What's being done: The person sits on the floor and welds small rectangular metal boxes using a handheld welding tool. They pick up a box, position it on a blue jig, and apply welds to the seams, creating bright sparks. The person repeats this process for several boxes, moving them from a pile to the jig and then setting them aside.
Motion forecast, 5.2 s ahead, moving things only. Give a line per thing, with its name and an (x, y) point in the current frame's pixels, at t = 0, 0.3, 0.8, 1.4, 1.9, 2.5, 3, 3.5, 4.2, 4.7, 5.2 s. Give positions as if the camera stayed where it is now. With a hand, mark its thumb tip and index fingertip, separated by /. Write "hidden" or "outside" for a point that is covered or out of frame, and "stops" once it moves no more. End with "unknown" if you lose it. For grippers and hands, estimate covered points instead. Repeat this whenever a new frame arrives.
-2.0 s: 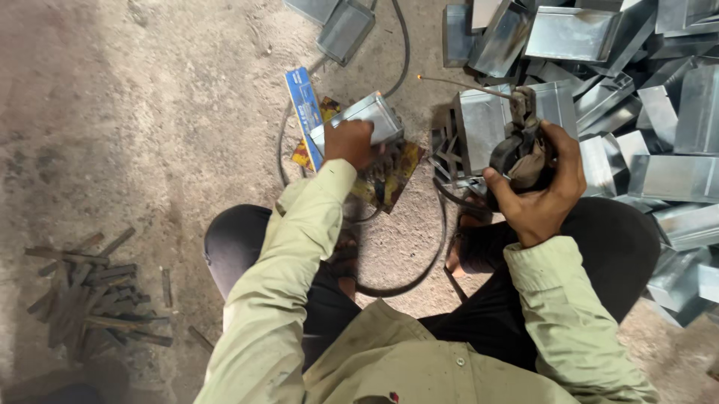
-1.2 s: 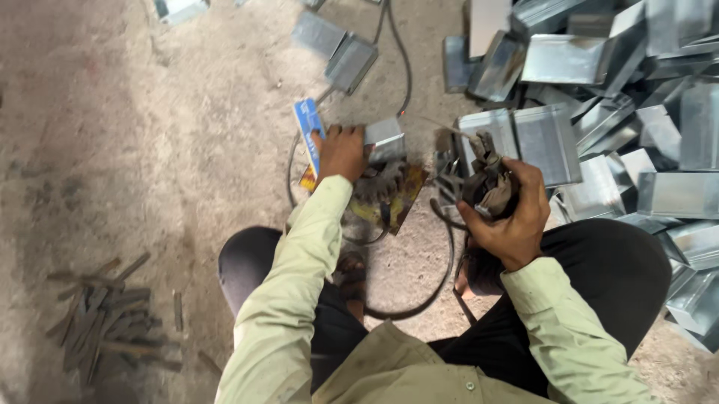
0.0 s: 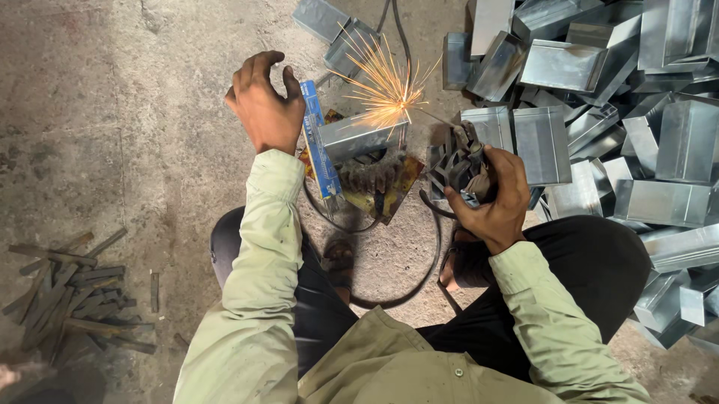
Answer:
welding electrode holder with rod: (473, 166) (473, 167) (505, 168) (504, 181) (467, 172) (464, 165) (463, 161) (460, 158) (421, 186) (421, 183) (427, 178)
left hand: (285, 74)/(280, 59) (286, 72)/(282, 59) (295, 81)/(292, 69) (303, 88)/(299, 73) (300, 86)/(299, 74) (297, 84)/(298, 74) (296, 85)/(292, 75) (368, 192)/(371, 180) (421, 229)/(424, 219) (419, 223)/(423, 216) (414, 223)/(418, 216)
right hand: (450, 189)/(487, 147) (451, 188)/(487, 147) (501, 154)/(506, 155) (503, 160)/(501, 161) (441, 195)/(483, 156) (440, 189)/(477, 147) (440, 185)/(472, 144) (430, 184)/(472, 142) (406, 210)/(424, 163) (406, 204)/(422, 156) (410, 201)/(437, 157)

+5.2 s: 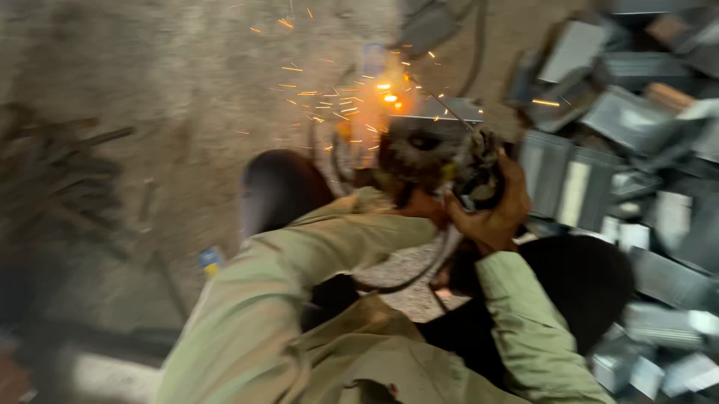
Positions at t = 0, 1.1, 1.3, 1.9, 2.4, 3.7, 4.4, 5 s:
welding electrode holder with rod: (480, 168) (686, 221) (696, 240) (686, 231) (665, 204) (553, 169) stops
small rectangular metal box: (436, 114) (449, 103) (491, 43) hidden hidden hidden hidden hidden
small rectangular metal box: (544, 174) (544, 174) (544, 174) (556, 155) (489, 87) (440, 88) stops
left hand: (431, 211)/(435, 207) (398, 117)/(410, 95) (434, 32)/(442, 0) (509, 153)/(499, 141) (432, 100)/(445, 82) (422, 141)/(416, 137) stops
right hand: (452, 186)/(499, 150) (646, 218)/(714, 223) (698, 230)/outside outside/(698, 224) (675, 199)/(680, 198) (516, 185)/(577, 152) stops

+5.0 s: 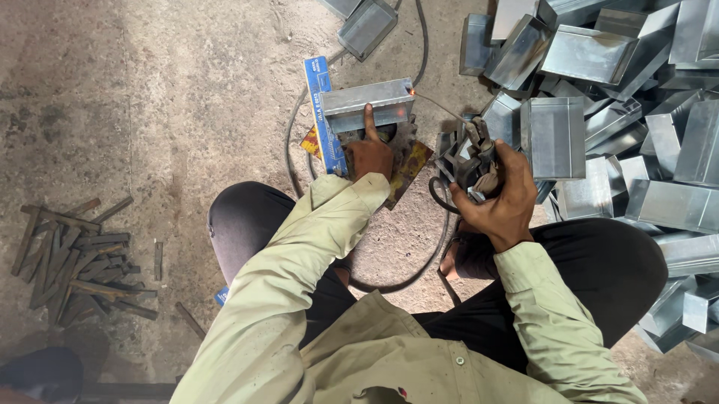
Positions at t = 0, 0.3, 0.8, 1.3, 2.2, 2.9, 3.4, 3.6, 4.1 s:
welding electrode holder with rod: (481, 159) (515, 160) (488, 168) (478, 163) (449, 184) (472, 172) (486, 166) (522, 171) (480, 173)
left hand: (375, 151)/(368, 147) (376, 152)/(369, 147) (378, 151)/(371, 146) (377, 150)/(370, 147) (380, 150)/(372, 146) (379, 152)/(368, 150) (380, 152)/(371, 149) (383, 155)/(382, 143) (376, 157)/(368, 153)
right hand: (456, 183)/(497, 141) (508, 156)/(544, 139) (460, 186)/(506, 145) (454, 187)/(494, 144) (441, 203)/(462, 166) (451, 193)/(486, 148) (465, 183)/(506, 145) (516, 162)/(539, 144) (456, 194)/(493, 158)

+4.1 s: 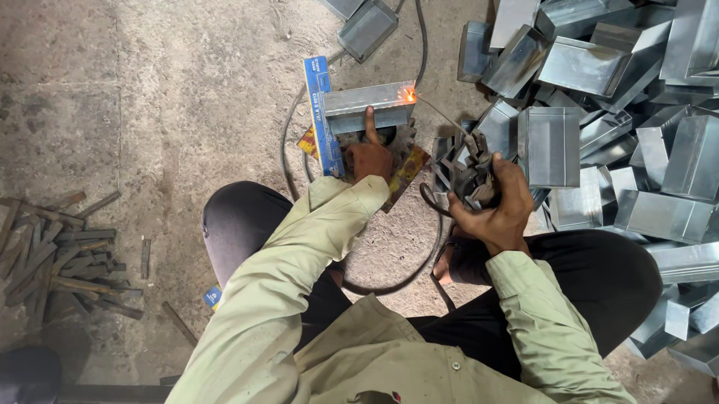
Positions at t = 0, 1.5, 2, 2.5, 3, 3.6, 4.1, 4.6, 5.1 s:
welding electrode holder with rod: (480, 173) (418, 181) (377, 163) (373, 160) (423, 149) (506, 135) (494, 142) (454, 147) (455, 141)
small rectangular metal box: (368, 108) (368, 105) (361, 94) (363, 92) (365, 96) (366, 125) (352, 100) (347, 79) (341, 80)
left hand: (374, 153)/(366, 149) (406, 150)/(402, 120) (401, 149)/(399, 126) (400, 151)/(399, 137) (390, 129)/(388, 120) (365, 107)/(366, 98) (346, 94)/(357, 85) (349, 73)/(351, 42) (283, 7)/outside
right hand: (454, 193)/(494, 158) (396, 196)/(425, 153) (363, 185)/(381, 139) (359, 180)/(378, 130) (394, 168)/(438, 131) (464, 160)/(526, 128) (455, 165)/(516, 133) (427, 170)/(468, 134) (427, 162)/(471, 125)

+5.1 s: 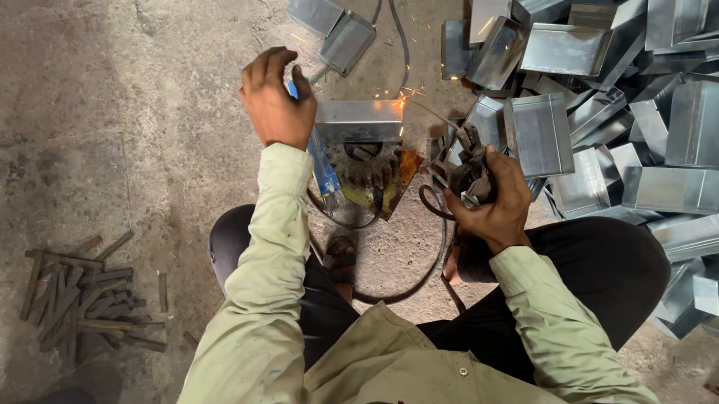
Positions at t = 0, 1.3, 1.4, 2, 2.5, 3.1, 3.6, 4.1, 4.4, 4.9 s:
welding electrode holder with rod: (473, 168) (441, 168) (422, 165) (397, 160) (396, 160) (518, 126) (618, 161) (674, 185) (668, 173) (579, 165)
small rectangular metal box: (358, 121) (358, 121) (358, 121) (358, 121) (358, 121) (378, 128) (384, 121) hidden hidden hidden
small rectangular metal box: (539, 135) (539, 135) (539, 135) (539, 135) (539, 135) (539, 135) (539, 135) (539, 135) (550, 130) (376, 141)
left hand: (294, 73)/(293, 57) (242, 80)/(236, 65) (240, 85)/(234, 71) (228, 84)/(219, 73) (228, 82)/(217, 78) (380, 139)/(374, 91) (363, 134)/(371, 114) (467, 107)/(443, 104) (516, 140)/(506, 132) (361, 144)/(360, 121)
right hand: (449, 190)/(486, 152) (418, 187)/(451, 147) (402, 191)/(428, 147) (385, 184)/(403, 141) (381, 184)/(400, 143) (478, 150)/(532, 116) (567, 174)/(646, 153) (700, 177)/(709, 171) (697, 173)/(694, 169) (576, 160)/(602, 150)

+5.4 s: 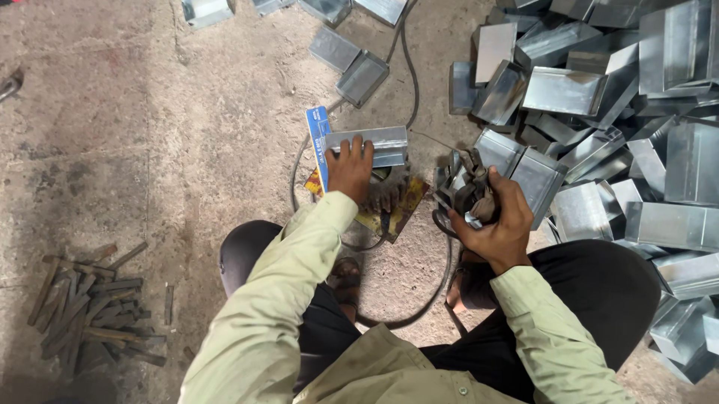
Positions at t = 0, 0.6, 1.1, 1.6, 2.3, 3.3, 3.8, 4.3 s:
welding electrode holder with rod: (480, 191) (466, 184) (467, 181) (465, 174) (402, 179) (395, 180) (390, 177) (475, 160)
left hand: (358, 170)/(367, 144) (371, 182)/(368, 176) (370, 179)/(365, 175) (369, 176)/(366, 174) (400, 177)/(402, 152) (388, 183)/(384, 158) (396, 178)/(383, 159) (361, 143)/(359, 135)
right hand: (453, 210)/(489, 170) (447, 200)/(474, 168) (447, 203)/(477, 163) (449, 199)/(478, 156) (391, 205)/(409, 163) (386, 200)/(397, 164) (382, 200)/(398, 160) (451, 183)/(493, 148)

